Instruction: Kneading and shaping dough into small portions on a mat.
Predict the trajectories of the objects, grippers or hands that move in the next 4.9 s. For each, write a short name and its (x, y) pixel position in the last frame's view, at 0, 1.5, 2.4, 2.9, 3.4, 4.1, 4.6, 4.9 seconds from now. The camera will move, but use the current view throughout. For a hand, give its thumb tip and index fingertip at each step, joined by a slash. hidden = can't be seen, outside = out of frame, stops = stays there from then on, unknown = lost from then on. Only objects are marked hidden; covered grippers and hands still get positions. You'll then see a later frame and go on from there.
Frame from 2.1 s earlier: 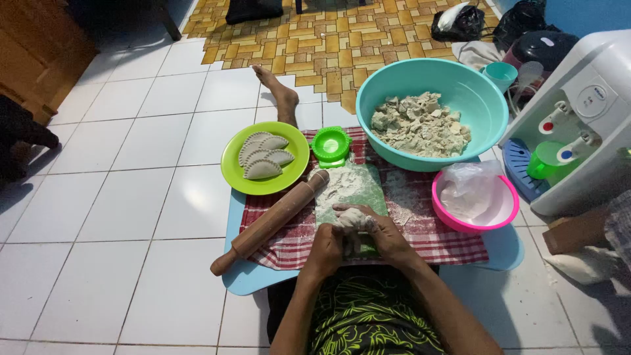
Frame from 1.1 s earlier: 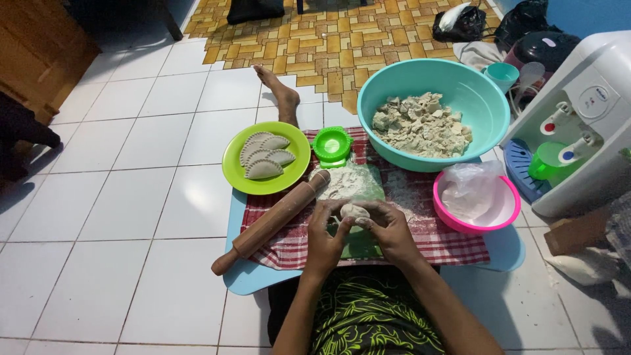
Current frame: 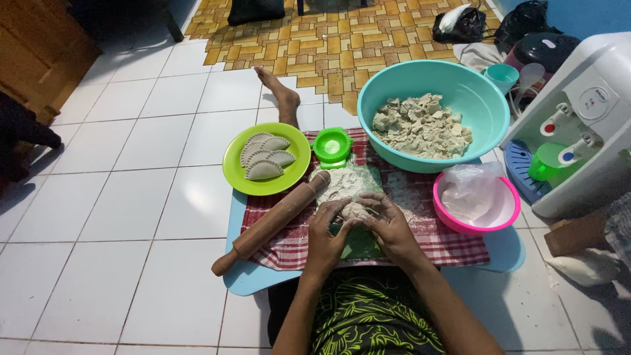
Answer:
left hand: (360, 221)/(351, 200) (357, 217)/(348, 204) (358, 216)/(345, 196) (357, 218)/(350, 192) (360, 219)/(355, 204) (360, 220)/(351, 196) (352, 213)/(350, 208) (341, 209)/(340, 199)
right hand: (363, 217)/(364, 195) (361, 213)/(354, 204) (361, 214)/(360, 197) (362, 213)/(359, 200) (362, 211)/(358, 202) (363, 212)/(359, 200) (361, 212)/(354, 202) (355, 221)/(351, 202)

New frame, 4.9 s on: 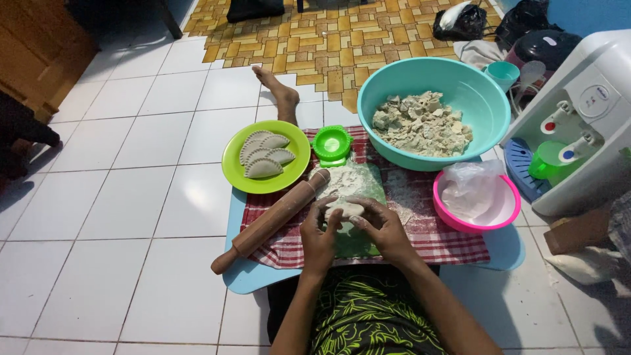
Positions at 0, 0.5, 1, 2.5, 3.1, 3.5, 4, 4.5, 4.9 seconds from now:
left hand: (340, 209)/(339, 199) (361, 220)/(355, 205) (340, 211)/(344, 216) (341, 210)/(343, 213) (345, 215)/(347, 209) (357, 217)/(346, 193) (344, 214)/(347, 210) (352, 216)/(350, 196) (347, 215)/(346, 223)
right hand: (354, 220)/(351, 202) (365, 208)/(360, 199) (354, 223)/(349, 207) (351, 222)/(348, 204) (355, 217)/(350, 206) (365, 209)/(359, 202) (358, 215)/(352, 200) (369, 207)/(361, 195) (359, 215)/(352, 206)

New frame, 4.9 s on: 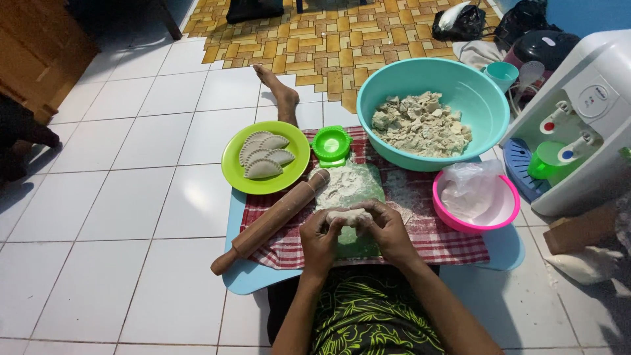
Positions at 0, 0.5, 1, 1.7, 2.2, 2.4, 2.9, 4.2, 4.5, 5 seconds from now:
left hand: (347, 214)/(346, 223) (337, 210)/(346, 208) (349, 219)/(347, 203) (347, 213)/(346, 221) (342, 215)/(339, 235) (344, 213)/(341, 233) (333, 208)/(344, 214) (338, 213)/(337, 202) stops
right hand: (359, 215)/(352, 206) (361, 212)/(357, 201) (365, 211)/(360, 203) (356, 217)/(354, 188) (353, 226)/(347, 218) (353, 225)/(349, 217) (359, 216)/(353, 205) (361, 213)/(361, 198) (362, 209)/(361, 199) (366, 208)/(364, 201)

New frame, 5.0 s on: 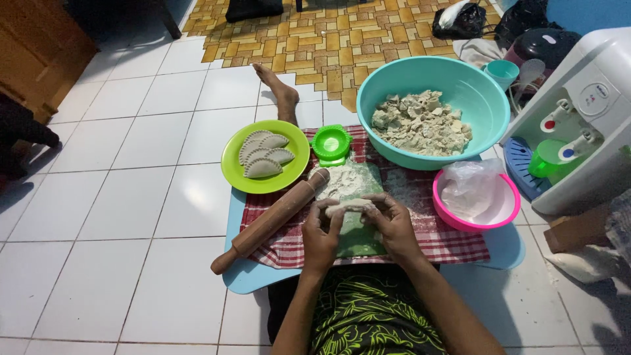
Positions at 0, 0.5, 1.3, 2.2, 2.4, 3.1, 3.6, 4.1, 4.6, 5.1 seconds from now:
left hand: (343, 212)/(338, 205) (351, 215)/(336, 195) (357, 215)/(347, 204) (351, 215)/(345, 196) (342, 211)/(339, 195) (337, 209)/(337, 198) (363, 222)/(354, 196) (352, 218)/(349, 199) (355, 216)/(352, 211) (347, 214)/(345, 191)
right hand: (367, 207)/(364, 201) (365, 210)/(363, 202) (365, 208)/(363, 201) (365, 209)/(363, 197) (361, 214)/(360, 201) (348, 226)/(357, 196) (366, 207)/(357, 199) (360, 211)/(357, 195) stops

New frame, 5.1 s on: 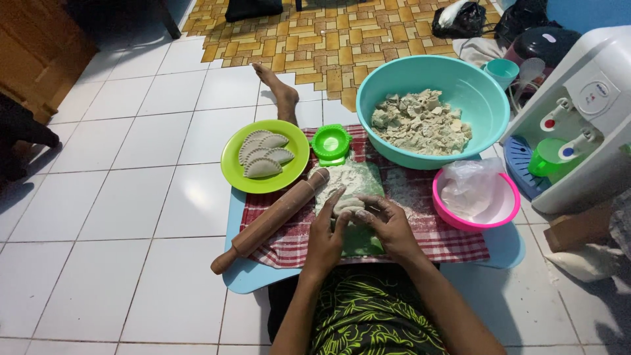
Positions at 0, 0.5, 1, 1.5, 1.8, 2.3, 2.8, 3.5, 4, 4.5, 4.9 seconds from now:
left hand: (346, 213)/(345, 190) (352, 216)/(346, 187) (349, 215)/(353, 206) (350, 213)/(353, 191) (352, 212)/(348, 194) (349, 212)/(349, 200) (351, 214)/(343, 193) (352, 214)/(349, 204) (349, 209)/(349, 204) (351, 213)/(344, 198) (354, 213)/(346, 211)

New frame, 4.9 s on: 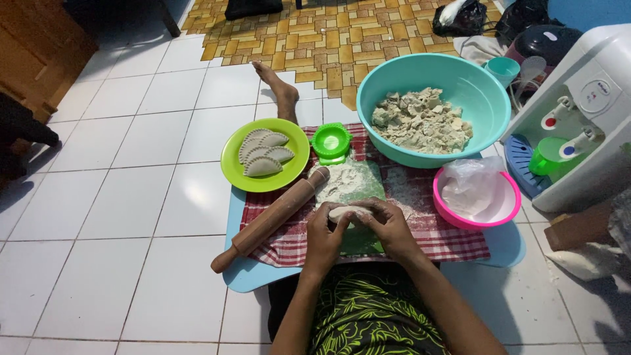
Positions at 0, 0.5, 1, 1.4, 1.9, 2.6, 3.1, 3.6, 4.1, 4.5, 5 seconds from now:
left hand: (354, 212)/(346, 211) (341, 209)/(346, 206) (336, 206)/(344, 202) (340, 208)/(346, 196) (335, 208)/(345, 202) (344, 210)/(347, 205) (333, 208)/(347, 195) (350, 217)/(345, 193) (356, 218)/(355, 210) (358, 220)/(347, 196) (350, 214)/(349, 210)
right hand: (359, 213)/(354, 203) (360, 211)/(353, 200) (358, 216)/(355, 199) (356, 216)/(358, 192) (366, 207)/(359, 199) (361, 211)/(355, 200) (363, 211)/(358, 201) (365, 210)/(365, 205) (368, 206)/(363, 197) (366, 210)/(361, 200) (366, 210)/(361, 191)

